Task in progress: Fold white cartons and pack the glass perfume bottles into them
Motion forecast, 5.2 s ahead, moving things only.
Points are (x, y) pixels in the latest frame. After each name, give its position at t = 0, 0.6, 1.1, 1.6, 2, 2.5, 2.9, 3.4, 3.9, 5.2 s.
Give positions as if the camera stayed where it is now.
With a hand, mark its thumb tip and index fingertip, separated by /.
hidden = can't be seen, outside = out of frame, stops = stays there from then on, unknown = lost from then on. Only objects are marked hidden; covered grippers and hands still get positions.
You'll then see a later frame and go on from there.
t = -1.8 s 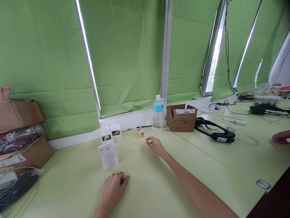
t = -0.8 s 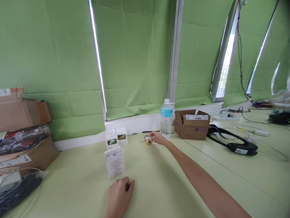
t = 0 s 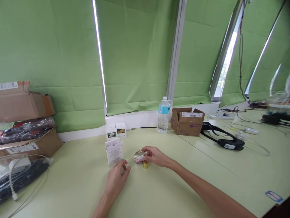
round glass perfume bottle: (140, 158) (136, 161) (133, 163) (130, 163) stops
gold perfume cap: (145, 164) (145, 169) (145, 169) (143, 170) (143, 169) (143, 163) (156, 152) stops
right hand: (143, 159)/(141, 154) (141, 161)/(136, 156) (141, 162)/(134, 157) (143, 172)/(138, 163) (144, 174)/(139, 171) (144, 166)/(140, 166) (156, 151)/(152, 151) (152, 156)/(147, 152) (151, 163)/(145, 164) (146, 164)/(144, 166)

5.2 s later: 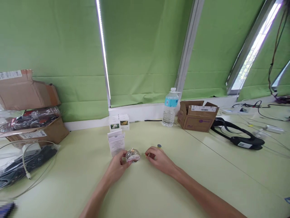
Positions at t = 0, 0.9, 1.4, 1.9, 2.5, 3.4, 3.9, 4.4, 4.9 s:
gold perfume cap: (159, 147) (159, 147) (159, 147) (159, 147) (159, 147) (159, 147) (159, 147) (156, 142) (145, 144)
small gold spray nozzle: (148, 156) (132, 149) stops
right hand: (148, 157)/(146, 158) (135, 148)/(131, 148) (134, 148)/(131, 150) (137, 151)/(132, 149) (139, 154)/(131, 148) (135, 153)/(131, 146) (156, 142)/(154, 140) (156, 143)/(154, 144) (142, 141)/(145, 141)

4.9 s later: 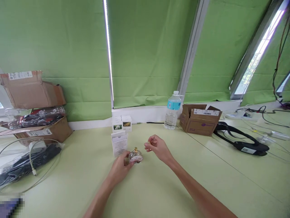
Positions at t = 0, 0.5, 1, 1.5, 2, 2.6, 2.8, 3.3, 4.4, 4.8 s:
round glass perfume bottle: (135, 157) (134, 158) (135, 158) (136, 157) (136, 158) (136, 160) (136, 161) (144, 143) (141, 148) (142, 151)
gold perfume cap: (148, 145) (133, 147) (134, 150) (135, 150) (135, 150) (136, 151) (136, 154) (159, 138) (151, 140) (148, 144)
white carton with red flower picture: (119, 144) (119, 144) (119, 144) (119, 144) (119, 143) (123, 147) (124, 147) (136, 157) (140, 167) (140, 167)
left hand: (134, 162)/(134, 157) (132, 162)/(134, 158) (132, 163)/(134, 157) (133, 163)/(134, 158) (118, 147)/(117, 142) (117, 147)/(119, 146) (119, 149)/(121, 148) (131, 152)/(133, 151) (137, 161)/(138, 157) (138, 162)/(135, 151)
right hand: (145, 143)/(147, 142) (134, 147)/(130, 140) (136, 148)/(131, 144) (136, 155)/(133, 144) (135, 159)/(137, 156) (135, 161)/(137, 159) (135, 164)/(137, 160) (151, 147)/(149, 139) (147, 150)/(147, 147) (147, 155)/(145, 148)

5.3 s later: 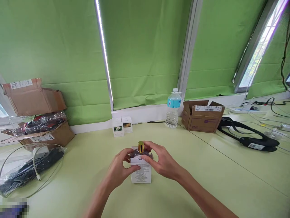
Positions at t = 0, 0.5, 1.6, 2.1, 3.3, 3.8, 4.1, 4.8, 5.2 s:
gold perfume cap: (141, 147) (142, 151) (138, 157) hidden hidden hidden hidden hidden hidden
left hand: (138, 166)/(136, 153) (138, 167)/(137, 154) (139, 167)/(137, 155) (139, 168)/(137, 155) (139, 165)/(137, 155) (137, 163)/(130, 155) (136, 160)/(131, 154) (134, 157)/(137, 156) (133, 155)/(134, 155)
right hand: (144, 156)/(141, 146) (143, 155)/(141, 154) (145, 157)/(144, 161) (143, 159)/(144, 162) (140, 164)/(141, 166) (150, 147)/(152, 153) (149, 146)/(150, 153) (143, 156)/(140, 158) (146, 152)/(143, 146)

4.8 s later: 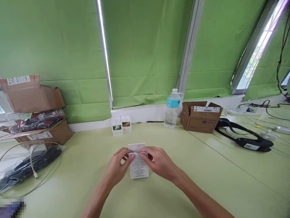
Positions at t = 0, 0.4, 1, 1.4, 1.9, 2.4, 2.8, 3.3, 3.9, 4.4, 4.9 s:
white carton with red flower picture: (139, 165) (139, 164) (139, 165) (139, 165) (139, 167) (139, 166) (139, 167) (139, 167) (140, 167) (137, 161) (135, 161)
left hand: (133, 155)/(136, 154) (132, 153)/(133, 153) (133, 154)/(135, 153) (133, 155)/(135, 154) (135, 158)/(138, 155) (133, 157)/(136, 153) (132, 157)/(138, 155) (134, 160)/(140, 154) (136, 165)/(139, 156) (135, 157)/(136, 153) (133, 156)/(128, 143)
right hand: (142, 155)/(139, 156) (145, 151)/(142, 145) (145, 152)/(140, 152) (143, 160)/(139, 153) (143, 160)/(138, 154) (146, 158)/(137, 153) (143, 159)/(137, 155) (144, 160)/(138, 159) (143, 164)/(138, 158) (142, 156)/(138, 144) (135, 178)/(134, 169)

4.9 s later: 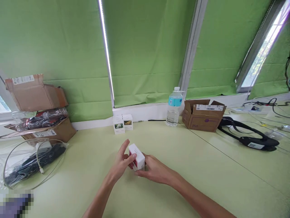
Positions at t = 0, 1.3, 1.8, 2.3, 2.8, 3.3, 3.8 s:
white carton with red flower picture: (137, 158) (132, 131) (129, 126) stops
left hand: (135, 154)/(129, 141) (128, 152)/(128, 154) (128, 150)/(129, 153) (128, 151)/(128, 154) (125, 153)/(124, 159) (121, 179)/(121, 181) outside
right hand: (137, 175)/(135, 167) (135, 136)/(137, 134) (131, 133)/(134, 130) (135, 133)/(138, 128) (139, 141)/(139, 142) (144, 158)/(144, 155) (151, 181)/(150, 175)

